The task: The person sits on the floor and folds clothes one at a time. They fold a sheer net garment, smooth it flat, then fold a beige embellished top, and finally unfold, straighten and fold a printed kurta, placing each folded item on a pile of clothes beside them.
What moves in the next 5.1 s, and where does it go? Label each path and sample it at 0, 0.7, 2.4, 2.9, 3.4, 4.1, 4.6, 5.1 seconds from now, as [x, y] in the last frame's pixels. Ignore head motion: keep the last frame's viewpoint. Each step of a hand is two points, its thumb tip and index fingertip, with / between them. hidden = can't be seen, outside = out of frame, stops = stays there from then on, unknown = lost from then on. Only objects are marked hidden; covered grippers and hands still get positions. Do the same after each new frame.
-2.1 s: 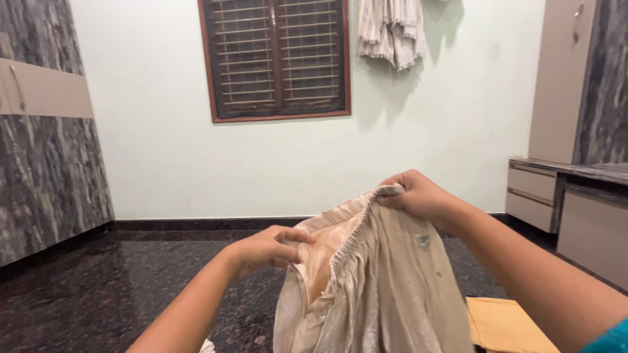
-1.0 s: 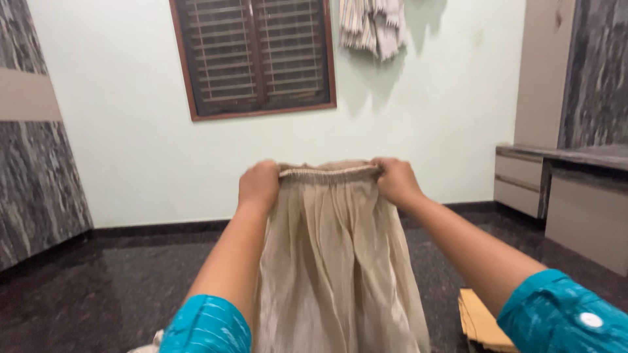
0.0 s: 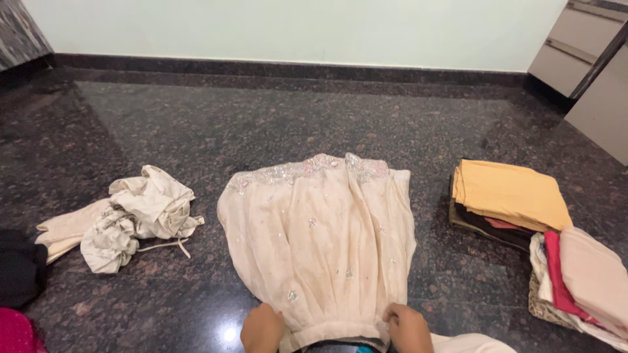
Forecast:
cream sequined net skirt: [322, 245] [324, 246] [324, 268] [282, 266] [311, 248] [306, 264] [306, 261] [328, 251]
left hand: [285, 309]/[272, 313] [301, 317]/[295, 318] [247, 255]/[248, 254] [179, 234]/[156, 240] [344, 209]/[336, 191] [314, 349]/[346, 321] outside/[350, 335] [271, 286]/[270, 279]
right hand: [388, 312]/[380, 309] [302, 352]/[299, 320] unknown

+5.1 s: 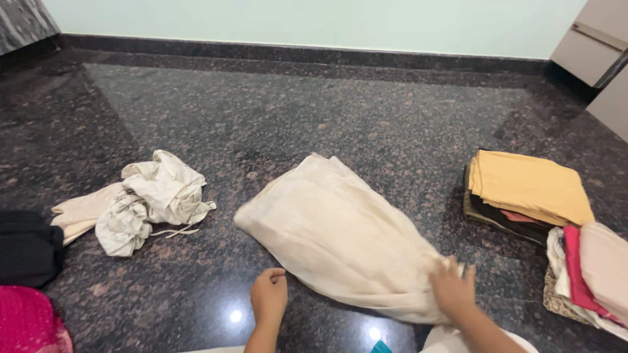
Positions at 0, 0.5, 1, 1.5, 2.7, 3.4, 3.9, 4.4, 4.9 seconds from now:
cream sequined net skirt: [339, 240] [351, 236] [350, 235] [344, 273] [352, 274] [332, 290] [322, 292] [319, 293] [315, 290]
left hand: [282, 274]/[282, 266] [296, 273]/[314, 239] [308, 250]/[318, 233] [289, 315]/[301, 300] [273, 261]/[298, 240] [386, 313]/[389, 281] [380, 324]/[382, 293] [401, 340]/[396, 314] [369, 316]/[371, 283]
right hand: [430, 279]/[425, 267] [407, 313]/[396, 263] [399, 278]/[392, 254] [410, 309]/[401, 289] [410, 291]/[401, 278] [404, 319]/[393, 304] [438, 310]/[452, 280] [394, 272]/[397, 256] [368, 278]/[361, 266]

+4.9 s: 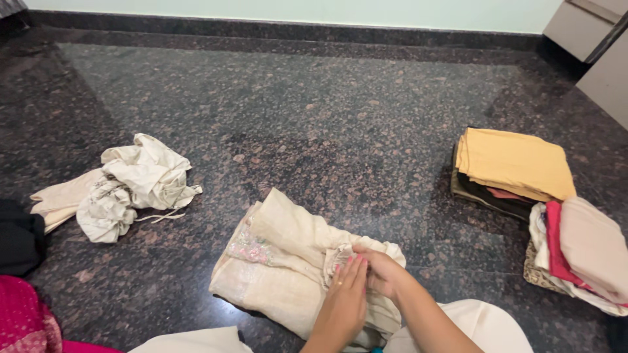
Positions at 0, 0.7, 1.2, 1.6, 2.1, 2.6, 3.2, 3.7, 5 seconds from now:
cream sequined net skirt: [304, 270] [325, 272] [322, 272] [322, 278] [320, 283] [317, 281] [341, 269] [454, 255] [422, 236]
folded stack of pink, red and white clothes: [581, 253] [581, 253] [581, 253] [581, 253] [581, 253] [581, 253] [581, 253] [581, 253] [556, 266]
left hand: [357, 292]/[358, 261] [351, 272]/[352, 248] [304, 293]/[302, 286] [324, 267]/[316, 243] [316, 285]/[312, 258] [303, 272]/[280, 245] [332, 259]/[313, 238] [450, 248]/[422, 217] [558, 264]/[513, 247]
right hand: [356, 256]/[350, 245] [378, 262]/[370, 261] [311, 268]/[334, 244] [342, 267]/[339, 243] [315, 285]/[317, 256] [350, 285]/[362, 277] [370, 274]/[369, 258] [493, 257]/[502, 242] [554, 270]/[588, 285]

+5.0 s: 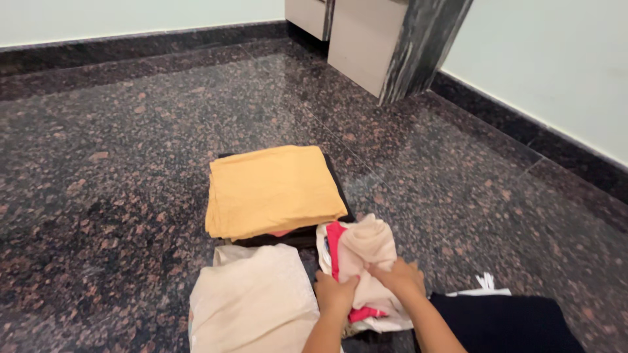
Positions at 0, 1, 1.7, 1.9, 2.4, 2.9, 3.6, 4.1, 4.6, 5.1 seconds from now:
folded stack of pink, red and white clothes: [363, 273] [258, 327] [274, 313] [273, 314] [280, 322] [275, 306] stops
left hand: [362, 272]/[324, 269] [256, 327]/[239, 305] [237, 279]/[226, 274] [231, 279]/[222, 270] outside outside unknown
right hand: [367, 268]/[396, 263] [274, 306]/[302, 280] [242, 295]/[234, 261] [239, 294]/[233, 261] [227, 290]/[210, 257] outside outside outside outside outside

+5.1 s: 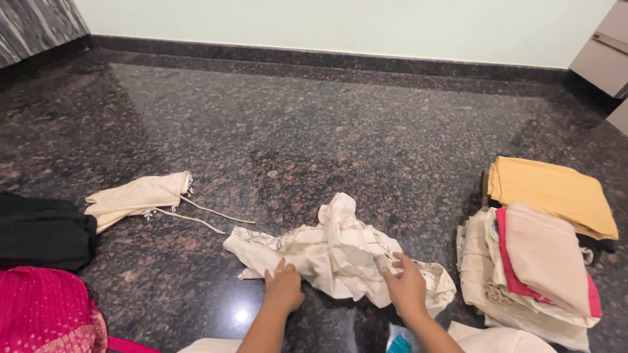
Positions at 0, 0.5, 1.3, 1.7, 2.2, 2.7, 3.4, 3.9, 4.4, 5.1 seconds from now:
white printed kurta: [339, 255] [358, 243] [317, 252] [310, 250] [328, 241] [328, 249] [333, 271] [337, 277] [340, 287] [342, 295]
left hand: [304, 296]/[297, 275] [304, 256]/[303, 259] [268, 263]/[255, 253] outside/[309, 321] [291, 291]/[290, 267] [324, 316]/[321, 303] [300, 323]/[300, 289] [315, 317]/[317, 301] [324, 351]/[330, 327] outside/[352, 319]
right hand: [380, 265]/[395, 251] [402, 200]/[401, 206] [322, 347]/[302, 328] [345, 331]/[342, 315] [420, 288]/[417, 271] [347, 303]/[343, 279] [351, 310]/[351, 314] [374, 306]/[376, 296] [374, 347]/[372, 315] [387, 322]/[374, 304]

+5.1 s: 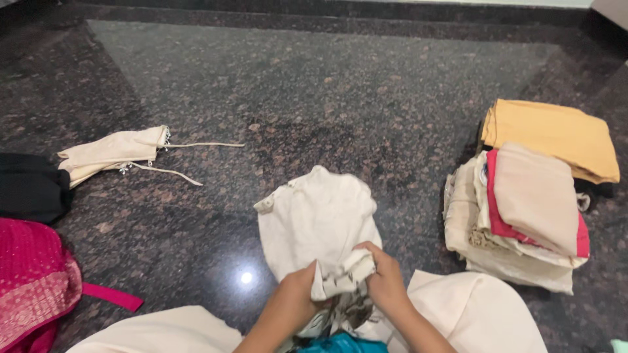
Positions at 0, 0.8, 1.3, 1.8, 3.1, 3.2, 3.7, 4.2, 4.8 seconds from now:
white printed kurta: [322, 245] [319, 249] [312, 259] [316, 260] [318, 261] [319, 260] [319, 262] [323, 282] [323, 281]
left hand: [331, 299]/[327, 265] [332, 291]/[330, 263] [291, 288]/[298, 270] [324, 294]/[331, 271] [329, 286]/[330, 279] [329, 287]/[331, 279] [303, 276]/[313, 251] [308, 269]/[314, 251] [327, 282]/[322, 246]
right hand: [365, 269]/[352, 252] [363, 267]/[353, 244] [338, 287]/[335, 256] [357, 266]/[359, 253] [370, 245]/[367, 247] [371, 245]/[368, 247] [364, 246]/[359, 243] [350, 286]/[340, 263] [355, 258]/[348, 243]

